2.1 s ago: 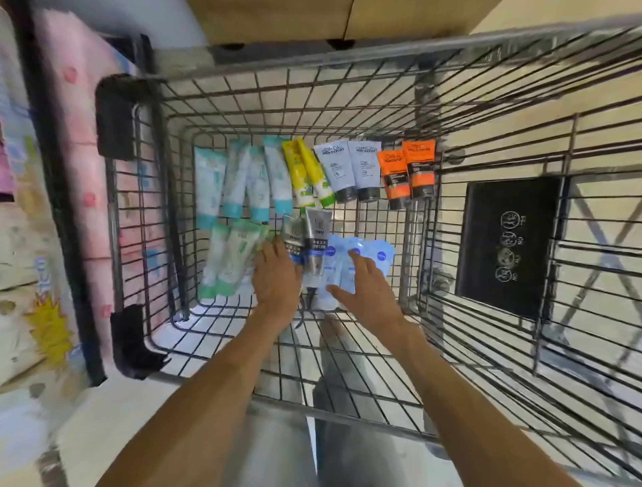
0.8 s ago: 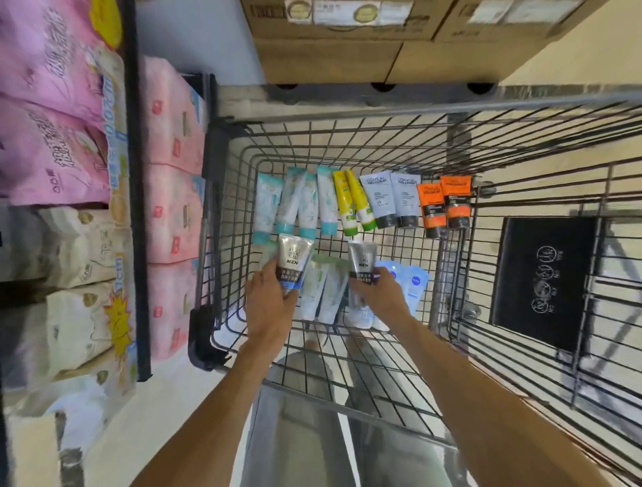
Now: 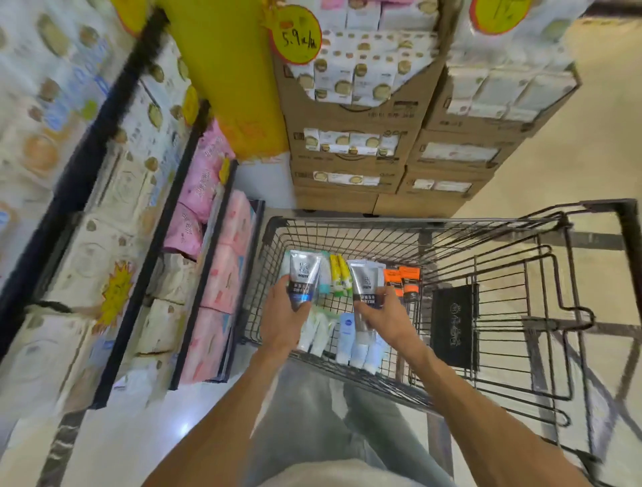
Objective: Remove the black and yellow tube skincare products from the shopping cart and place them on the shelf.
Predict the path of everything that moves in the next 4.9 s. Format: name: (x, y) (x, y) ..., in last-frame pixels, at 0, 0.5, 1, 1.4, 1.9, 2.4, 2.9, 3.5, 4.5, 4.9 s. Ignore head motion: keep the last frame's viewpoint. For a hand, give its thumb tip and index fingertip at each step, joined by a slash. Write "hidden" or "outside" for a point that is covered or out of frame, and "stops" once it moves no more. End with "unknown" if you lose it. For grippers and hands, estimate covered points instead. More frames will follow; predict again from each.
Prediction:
silver men's face wash tube: (303, 279) (265, 395) outside hidden hidden hidden hidden hidden hidden hidden
silver men's face wash tube: (364, 293) (328, 310) outside outside hidden hidden hidden hidden hidden hidden
left hand: (310, 305)/(297, 283) (279, 376)/(256, 360) outside outside unknown
right hand: (356, 304)/(373, 296) (324, 326)/(338, 304) outside outside unknown

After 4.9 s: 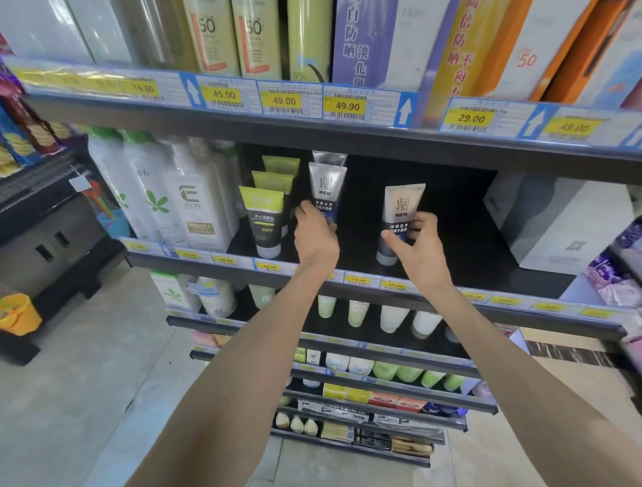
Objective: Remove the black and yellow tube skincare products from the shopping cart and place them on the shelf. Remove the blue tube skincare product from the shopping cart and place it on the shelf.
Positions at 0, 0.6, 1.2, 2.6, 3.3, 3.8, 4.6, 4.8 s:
silver men's face wash tube: (397, 222) (389, 223) (324, 222) (318, 223) hidden hidden hidden hidden
left hand: (331, 227)/(309, 208) (332, 241)/(314, 220) (292, 277)/(286, 259) (343, 321)/(337, 282) outside outside outside outside
right hand: (385, 234)/(410, 214) (383, 244)/(399, 216) (324, 243)/(338, 219) (391, 323)/(410, 274) outside outside outside outside

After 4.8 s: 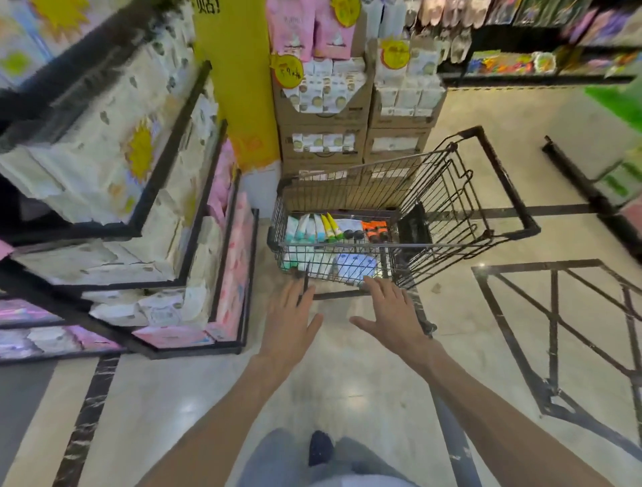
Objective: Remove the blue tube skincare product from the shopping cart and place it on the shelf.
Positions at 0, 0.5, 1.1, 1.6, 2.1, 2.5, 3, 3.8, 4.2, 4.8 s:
light blue Nivea tube: (343, 266) (343, 266) (343, 266) (343, 266) (338, 255) (330, 255) (335, 233) (311, 190) (283, 222) outside
light blue Nivea tube: (367, 268) (367, 268) (367, 268) (367, 268) (367, 268) (366, 268) (373, 247) (338, 187) (304, 205) (279, 446)
left hand: (322, 311)/(312, 290) (331, 224)/(327, 213) (353, 237)/(348, 232) (349, 267)/(339, 260) (343, 258)/(335, 253) (336, 257)/(328, 252) (339, 237)/(331, 231) (323, 194)/(315, 192) (303, 222)/(289, 224) outside
right hand: (350, 317)/(366, 278) (355, 234)/(370, 210) (363, 236)/(375, 226) (367, 263)/(377, 255) (365, 264)/(376, 266) (363, 271)/(373, 274) (365, 251)/(375, 254) (340, 198)/(346, 192) (318, 214)/(317, 204) (316, 447)/(296, 424)

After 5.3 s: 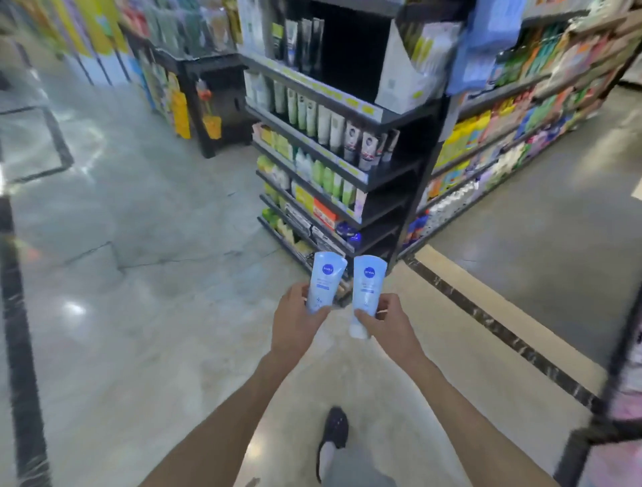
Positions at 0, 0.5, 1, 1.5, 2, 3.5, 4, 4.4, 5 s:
light blue Nivea tube: (325, 283) (248, 176) (243, 113) (260, 68) (306, 37) (328, 43) (329, 27) (329, 27) (336, 32)
light blue Nivea tube: (366, 291) (281, 180) (271, 119) (284, 78) (322, 49) (340, 61) (328, 55) (328, 55) (331, 60)
left hand: (329, 307)/(312, 290) (256, 198)/(242, 188) (249, 131)/(241, 125) (263, 83)/(262, 77) (305, 52)/(304, 42) (325, 68)/(325, 54) (299, 72)/(300, 75) stops
right hand: (357, 311)/(372, 304) (275, 194)/(289, 188) (264, 128)/(278, 126) (276, 85)/(289, 86) (312, 57)/(325, 57) (331, 75)/(344, 66) (318, 68)/(332, 60) (323, 66)/(335, 61) (331, 71)/(339, 67)

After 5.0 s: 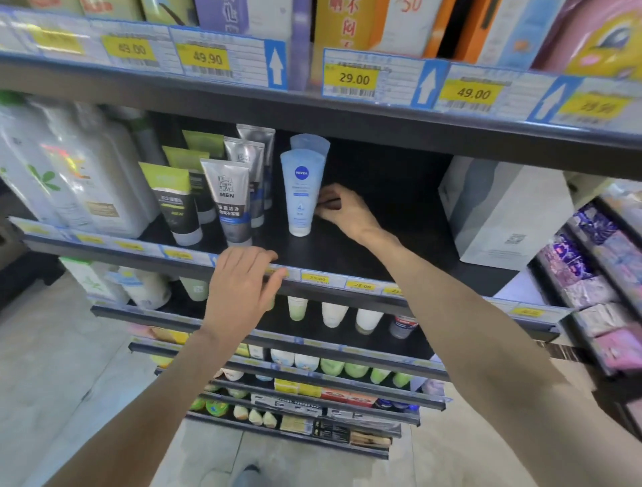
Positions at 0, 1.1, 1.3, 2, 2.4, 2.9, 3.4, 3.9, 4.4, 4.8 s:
left hand: (278, 267)/(268, 257) (280, 264)/(273, 255) (280, 264)/(274, 255) (280, 267)/(272, 251) (278, 288)/(273, 255) outside/(412, 417) outside outside outside outside
right hand: (315, 213)/(320, 198) (304, 227)/(309, 206) (297, 223)/(303, 203) (292, 226)/(303, 204) (320, 260)/(342, 215) outside/(505, 447) outside outside outside outside

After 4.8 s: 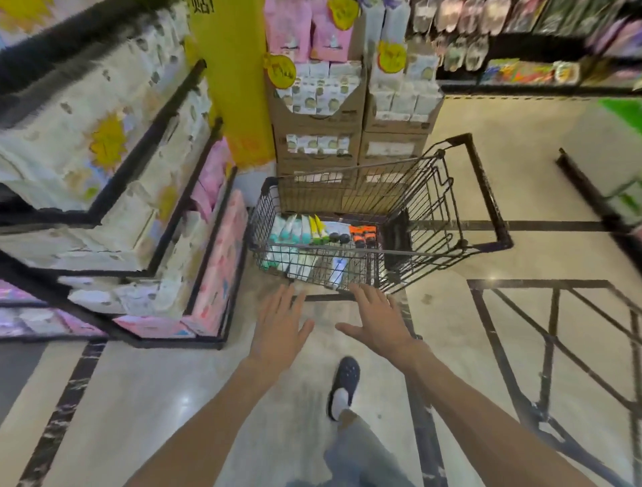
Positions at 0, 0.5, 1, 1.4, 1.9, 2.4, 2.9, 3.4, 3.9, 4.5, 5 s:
light blue Nivea tube: (338, 270) (338, 270) (338, 270) (338, 270) (338, 270) (338, 270) (338, 266) (344, 221) (339, 189) (277, 238) outside
pale green and white tube: hidden (310, 262) (310, 262) (310, 262) (310, 262) (305, 253) (300, 249) (306, 211) (307, 189) (248, 268) outside
left hand: (312, 316)/(302, 294) (318, 226)/(308, 222) (306, 225)/(300, 221) (309, 254)/(304, 251) (314, 277)/(304, 267) (306, 257)/(302, 250) (301, 252)/(296, 245) (311, 214)/(303, 209) (318, 192)/(302, 189) (276, 267)/(246, 268) outside
right hand: (337, 321)/(352, 281) (335, 237)/(345, 217) (326, 230)/(338, 220) (328, 252)/(341, 245) (333, 269)/(344, 265) (332, 269)/(345, 271) (330, 268)/(341, 267) (337, 223)/(348, 224) (335, 193)/(343, 191) (286, 248)/(285, 236) outside

